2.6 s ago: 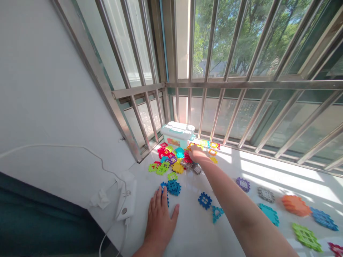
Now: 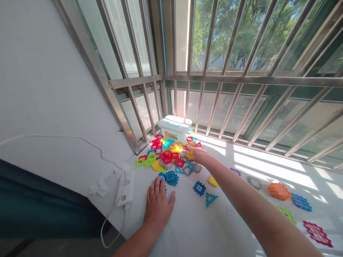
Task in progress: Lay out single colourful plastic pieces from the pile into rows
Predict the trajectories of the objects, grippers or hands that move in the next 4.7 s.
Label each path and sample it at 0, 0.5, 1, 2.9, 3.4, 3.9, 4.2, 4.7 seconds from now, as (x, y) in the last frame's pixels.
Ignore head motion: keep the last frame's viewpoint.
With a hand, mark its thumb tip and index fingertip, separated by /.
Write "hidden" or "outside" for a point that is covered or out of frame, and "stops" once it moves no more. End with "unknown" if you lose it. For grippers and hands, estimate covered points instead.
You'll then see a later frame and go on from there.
grey square piece with white centre: hidden hidden hidden hidden hidden (170, 169) (186, 187) (230, 237)
left hand: (170, 191)/(164, 179) (170, 191)/(164, 179) (170, 191)/(164, 179) (150, 157)/(140, 156) (160, 159)/(151, 157) (171, 172)/(168, 167) (171, 169)/(170, 169) (232, 246)/(232, 240)

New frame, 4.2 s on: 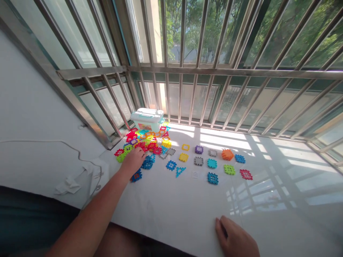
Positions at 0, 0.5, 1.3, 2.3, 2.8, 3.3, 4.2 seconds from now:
grey square piece with white centre: (159, 167) (192, 192) (199, 201) (199, 202) (199, 202) (213, 167) (213, 152)
dark blue square piece: (171, 165) (171, 165) (166, 163) (163, 162) stops
left hand: (145, 155)/(144, 156) (193, 197)/(193, 194) (168, 170)/(166, 165) (169, 167)/(170, 166) (174, 169)/(171, 175) stops
right hand: (217, 222)/(221, 232) (217, 221)/(222, 231) (210, 217)/(212, 211) (209, 213)/(203, 207) (201, 211)/(200, 197) (213, 173)/(213, 164) (213, 154)/(213, 146)

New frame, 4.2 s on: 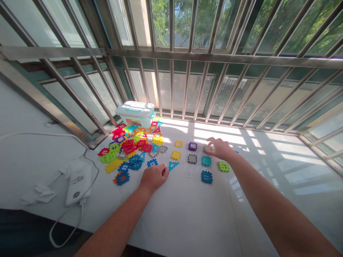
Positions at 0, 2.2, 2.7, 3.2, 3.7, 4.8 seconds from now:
dark blue square piece: (152, 163) (152, 163) (155, 163) (163, 186) (161, 189) (182, 196)
left hand: (165, 168)/(162, 174) (159, 165)/(159, 168) (156, 161)/(153, 161) (148, 179)/(150, 178) (149, 171)/(149, 176) (149, 165)/(149, 169)
right hand: (208, 151)/(207, 142) outside unknown

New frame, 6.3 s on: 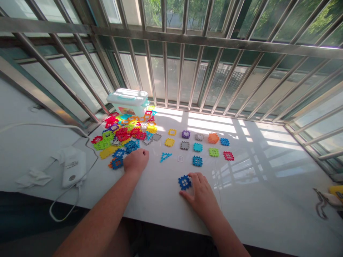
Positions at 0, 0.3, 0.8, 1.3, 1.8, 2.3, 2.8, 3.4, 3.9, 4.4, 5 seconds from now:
dark blue square piece: (185, 183) (184, 181) (232, 141) (227, 141) stops
grey square piece with white centre: (148, 141) (148, 141) (148, 141) (148, 141) (148, 141) (148, 141) (148, 141) (151, 158) (152, 158) (151, 166) (181, 184)
left hand: (143, 151)/(143, 155) (143, 151)/(143, 155) (143, 151)/(143, 156) (143, 151)/(142, 156) (143, 151)/(142, 156) (143, 151)/(142, 156) (146, 149)/(142, 143) (145, 148)/(143, 152) (145, 148)/(144, 156) stops
right hand: (185, 190)/(187, 177) (186, 189)/(186, 178) (228, 143)/(236, 140) (224, 143)/(232, 139) (223, 143)/(230, 139) (222, 143)/(229, 139) (223, 143)/(230, 139) (227, 142)/(230, 140) (194, 151)/(193, 150) (149, 181)/(149, 176) (186, 191)/(181, 182)

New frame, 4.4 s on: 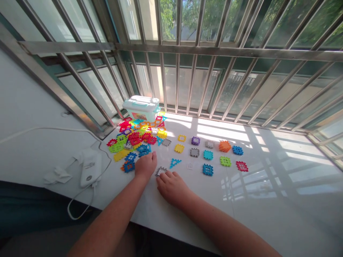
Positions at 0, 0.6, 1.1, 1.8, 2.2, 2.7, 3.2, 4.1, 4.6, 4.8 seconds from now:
grey square piece with white centre: (161, 172) (190, 193) (195, 171) (210, 144) (210, 144) (210, 144) (209, 144) (209, 144) hidden hidden
grey square piece: (166, 142) (166, 142) (166, 142) (166, 142) (166, 142) (166, 142) (166, 142) (176, 142) (194, 150) (194, 150)
right hand: (159, 187)/(158, 182) (196, 201)/(191, 191) (200, 178)/(199, 168) (212, 147)/(214, 140) (212, 147)/(215, 140) (212, 148)/(214, 141) (185, 151)/(185, 144) (176, 146)/(178, 140) (196, 155)/(194, 146) (197, 155)/(195, 146)

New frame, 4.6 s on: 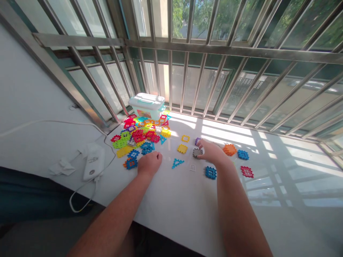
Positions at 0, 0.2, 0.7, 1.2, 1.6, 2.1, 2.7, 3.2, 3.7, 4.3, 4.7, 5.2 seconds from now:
light blue triangle piece: (162, 139) (162, 139) (162, 139) (162, 139) (162, 139) (162, 139) (162, 139) (162, 139) (162, 139) (160, 150) (161, 151) (162, 161)
left hand: (158, 153)/(156, 159) (158, 153)/(156, 159) (157, 153)/(156, 159) (158, 153)/(156, 159) (158, 154)/(156, 159) (158, 153)/(156, 159) (158, 154)/(156, 159) (158, 154)/(156, 159) (158, 154)/(156, 159) (159, 153)/(155, 152) stops
right hand: (199, 157)/(198, 147) (200, 157)/(198, 147) (201, 157)/(199, 147) (201, 157)/(198, 147) (201, 157)/(198, 147) (201, 157)/(197, 147) (202, 157)/(198, 148) (204, 157)/(198, 147) (202, 156)/(198, 147) (197, 154)/(195, 146) (168, 163)/(166, 154) (162, 172)/(160, 172)

